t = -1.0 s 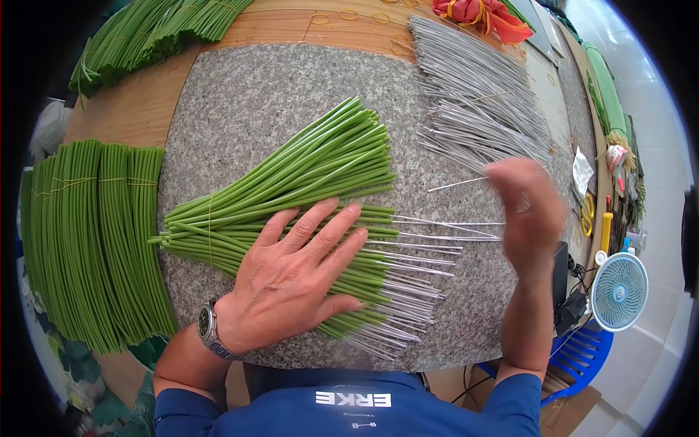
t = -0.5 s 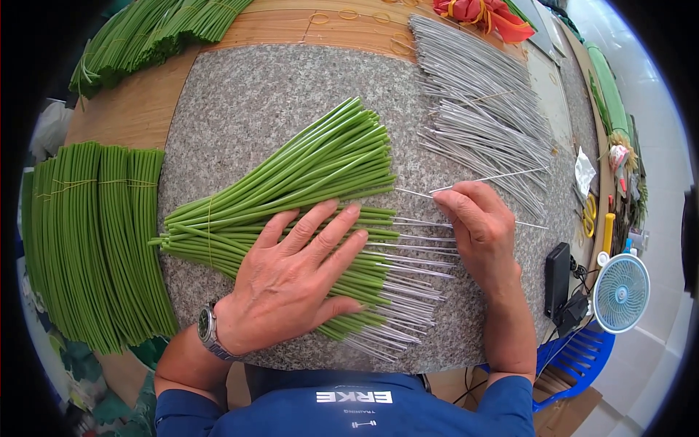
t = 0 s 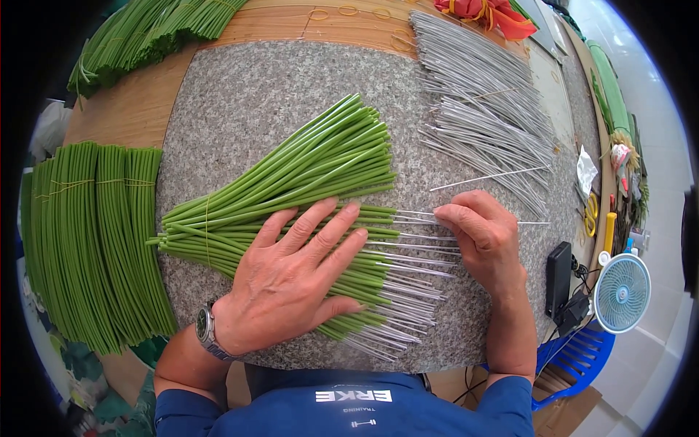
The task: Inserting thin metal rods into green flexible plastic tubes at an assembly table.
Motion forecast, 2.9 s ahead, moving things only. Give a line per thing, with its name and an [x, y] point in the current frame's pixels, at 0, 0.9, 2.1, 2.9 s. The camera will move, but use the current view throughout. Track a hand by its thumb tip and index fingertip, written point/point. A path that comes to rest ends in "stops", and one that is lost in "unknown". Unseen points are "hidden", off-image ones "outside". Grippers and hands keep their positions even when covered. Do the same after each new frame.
thin metal rod: [472, 219] [471, 218] [447, 232] [431, 220]
right hand: [446, 220]/[440, 213] [445, 221]/[439, 214] [399, 259]/[409, 219] [460, 254]/[480, 206]

